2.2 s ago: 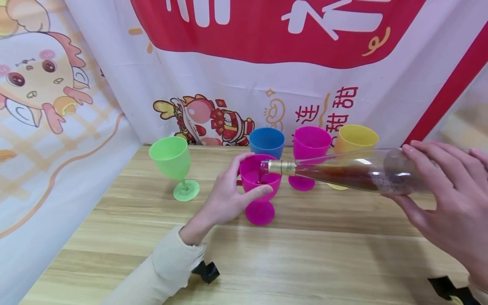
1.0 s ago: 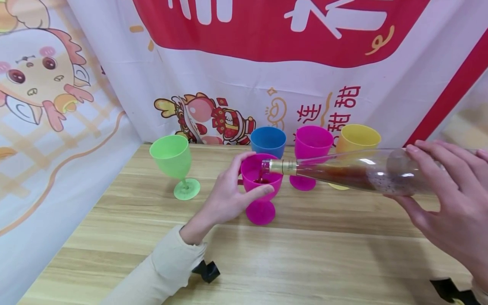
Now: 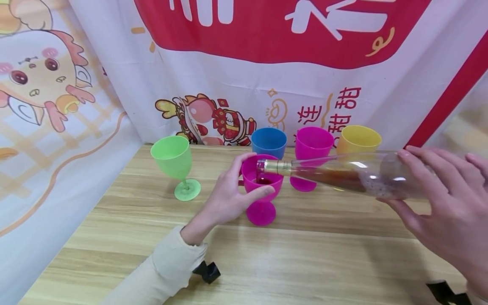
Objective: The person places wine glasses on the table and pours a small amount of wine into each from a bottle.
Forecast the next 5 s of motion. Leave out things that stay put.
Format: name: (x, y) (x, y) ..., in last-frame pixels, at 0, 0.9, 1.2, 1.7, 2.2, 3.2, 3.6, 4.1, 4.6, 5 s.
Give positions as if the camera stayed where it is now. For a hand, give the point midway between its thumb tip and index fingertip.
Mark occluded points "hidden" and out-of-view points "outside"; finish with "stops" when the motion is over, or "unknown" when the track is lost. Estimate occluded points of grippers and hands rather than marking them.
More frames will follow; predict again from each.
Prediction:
pink plastic wine glass: (262, 185) (263, 184) (258, 182) (236, 175) (227, 166) (227, 158) stops
clear glass wine bottle: (362, 174) (337, 183) (331, 186) (329, 186) (339, 182) (352, 175) (353, 174) (352, 175) (358, 174) (363, 174)
left hand: (260, 169) (260, 170) (256, 168) (235, 158) (224, 148) (224, 141) (221, 136) (186, 126) (156, 138) (166, 148)
right hand: (389, 173) (348, 193) (342, 193) (338, 196) (346, 192) (355, 194) (356, 195) (355, 196) (357, 197) (358, 198)

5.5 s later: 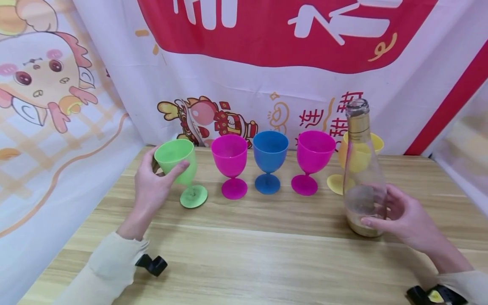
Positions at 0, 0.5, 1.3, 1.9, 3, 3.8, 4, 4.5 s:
green plastic wine glass: (180, 168) (191, 176) (226, 191) (253, 192) (259, 193) stops
left hand: (172, 152) (182, 158) (218, 176) (248, 178) (256, 179) stops
right hand: (359, 203) (358, 202) (369, 195) (378, 191) (392, 182) (398, 180) (398, 180) (398, 175)

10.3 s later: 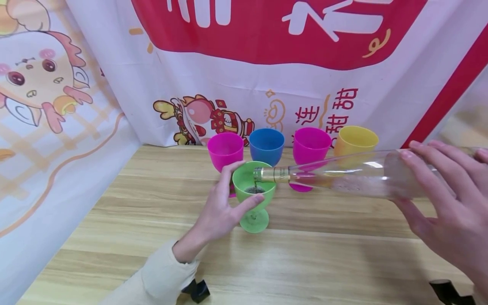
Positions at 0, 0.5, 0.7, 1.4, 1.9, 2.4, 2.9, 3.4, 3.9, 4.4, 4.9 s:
green plastic wine glass: (254, 192) (254, 192) (254, 192) (254, 193) (254, 192) (254, 193) (242, 190) (210, 185) (194, 178) (190, 173) (188, 173)
clear glass wine bottle: (364, 175) (365, 174) (365, 174) (363, 175) (342, 183) (324, 192) (335, 183) (395, 158) (424, 165) (432, 165) (434, 164)
left hand: (251, 178) (251, 179) (251, 178) (251, 178) (251, 178) (250, 178) (237, 174) (203, 170) (185, 161) (181, 156) (180, 156)

